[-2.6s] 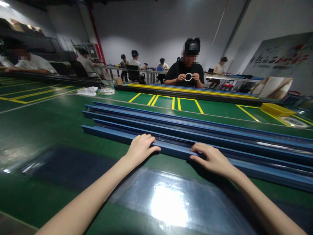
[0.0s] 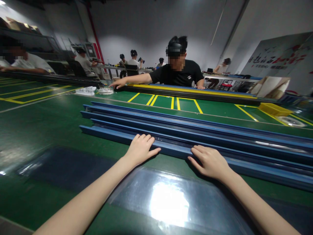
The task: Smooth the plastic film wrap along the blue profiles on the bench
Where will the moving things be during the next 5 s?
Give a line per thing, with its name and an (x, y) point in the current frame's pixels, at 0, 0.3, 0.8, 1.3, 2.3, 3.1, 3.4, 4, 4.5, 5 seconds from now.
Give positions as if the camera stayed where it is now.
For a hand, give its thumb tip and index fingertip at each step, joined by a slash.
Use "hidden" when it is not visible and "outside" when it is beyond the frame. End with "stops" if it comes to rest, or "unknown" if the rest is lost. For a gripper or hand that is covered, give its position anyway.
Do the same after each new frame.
left hand: (160, 149)/(152, 144) (159, 148)/(152, 144) (159, 149)/(152, 144) (159, 148)/(153, 142) (159, 149)/(153, 142) (159, 148)/(154, 143) (159, 149)/(158, 142) (159, 149)/(158, 142) (148, 147)/(144, 143) (145, 145)/(140, 144)
right hand: (190, 158)/(193, 158) (190, 157)/(193, 158) (189, 158)/(193, 158) (189, 158)/(192, 158) (189, 158)/(193, 158) (189, 158)/(192, 158) (189, 158)/(192, 158) (189, 158)/(192, 158) (189, 156)/(192, 158) (161, 151)/(164, 148)

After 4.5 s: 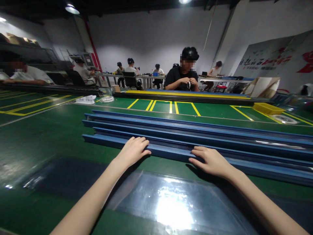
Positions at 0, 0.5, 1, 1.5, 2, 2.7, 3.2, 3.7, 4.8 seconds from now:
long blue channel profile: (179, 151) (182, 152) (182, 152) (189, 155) (187, 154) (190, 155) (190, 158) stops
left hand: (151, 152)/(147, 148) (148, 150)/(143, 149) (150, 152)/(144, 147) (154, 156)/(151, 151) (156, 155)/(150, 152) (155, 155)/(151, 150) (158, 158)/(153, 152) (156, 153)/(149, 152) (144, 144)/(142, 149)
right hand: (190, 158)/(194, 161) (164, 155)/(166, 152) (165, 152)/(167, 152) (198, 157)/(200, 159) (187, 159)/(190, 159) (163, 155)/(168, 158) (170, 159)/(176, 163) (175, 159)/(178, 162) (155, 156)/(159, 155)

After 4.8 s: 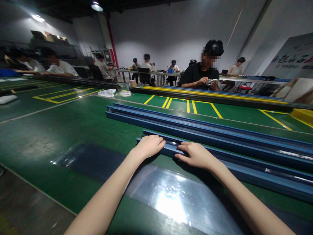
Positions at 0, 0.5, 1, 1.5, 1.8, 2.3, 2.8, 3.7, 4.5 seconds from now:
long blue channel profile: (215, 163) (215, 164) (214, 164) (220, 164) (232, 168) (251, 173) (242, 169) (213, 161) (209, 153)
left hand: (164, 141)/(161, 145) (159, 139)/(156, 145) (150, 136)/(148, 143) (146, 126)/(145, 128) (180, 140)/(180, 140) (250, 167)/(235, 156) (229, 158)/(219, 154) (154, 136)/(156, 135) (161, 130)/(162, 126)
right hand: (176, 155)/(178, 154) (176, 155)/(178, 154) (176, 154)/(179, 154) (178, 151)/(180, 153) (202, 150)/(199, 153) (262, 152)/(252, 156) (261, 164)/(253, 163) (280, 164)/(278, 171) (264, 156)/(262, 151)

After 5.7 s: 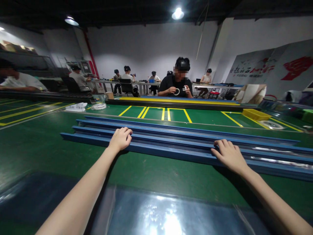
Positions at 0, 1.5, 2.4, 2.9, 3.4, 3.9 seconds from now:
long blue channel profile: (176, 150) (179, 142) (183, 144) stops
long blue channel profile: (176, 131) (176, 131) (176, 134) (175, 134) (175, 124) (173, 145)
left hand: (130, 135)/(132, 136) (134, 129)/(134, 125) (173, 127)/(170, 123) (175, 125)/(169, 123) (170, 120)/(165, 111) (168, 150)/(157, 135)
right hand: (212, 148)/(214, 147) (208, 140)/(209, 140) (179, 128)/(181, 125) (178, 126)/(183, 126) (176, 119)/(184, 115) (178, 149)/(189, 141)

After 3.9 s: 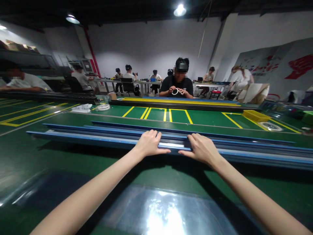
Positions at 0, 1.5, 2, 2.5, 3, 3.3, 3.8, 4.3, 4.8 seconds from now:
long blue channel profile: (174, 145) (159, 159) (148, 158) (128, 155) (121, 154) (119, 153) (120, 153) (122, 155) (125, 155)
left hand: (170, 151)/(159, 137) (135, 160)/(133, 147) (119, 156)/(122, 143) (174, 157)/(175, 152) (168, 155)/(166, 152) (168, 155)/(166, 151) stops
right hand: (179, 150)/(189, 142) (182, 160)/(182, 150) (216, 159)/(217, 163) (194, 156)/(195, 160) (188, 153)/(189, 155) (215, 157)/(217, 161) (216, 157)/(217, 162) (219, 163)/(216, 162) (208, 210)/(209, 198)

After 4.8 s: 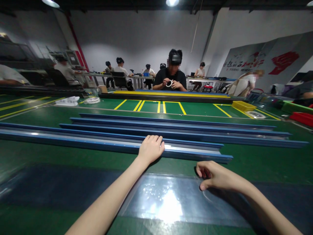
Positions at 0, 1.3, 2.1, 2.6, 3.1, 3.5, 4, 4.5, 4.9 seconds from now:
clear plastic film strip: (171, 196) (185, 164) (174, 150) (173, 145) (171, 146) (170, 146) (170, 147) (173, 147) (174, 148)
left hand: (163, 142)/(162, 138) (172, 157)/(168, 156) (129, 150)/(131, 152) (134, 135)/(135, 131) (132, 133)/(126, 132) (127, 131)/(118, 132) (115, 130)/(107, 133) (162, 137)/(164, 135) (172, 162)/(183, 154)
right hand: (202, 189)/(203, 179) (217, 150)/(212, 150) (219, 149)/(216, 146) (212, 148)/(208, 145) (207, 153)/(204, 145) (195, 166)/(193, 150) (200, 156)/(199, 146) (197, 162)/(192, 148) (207, 154)/(202, 148)

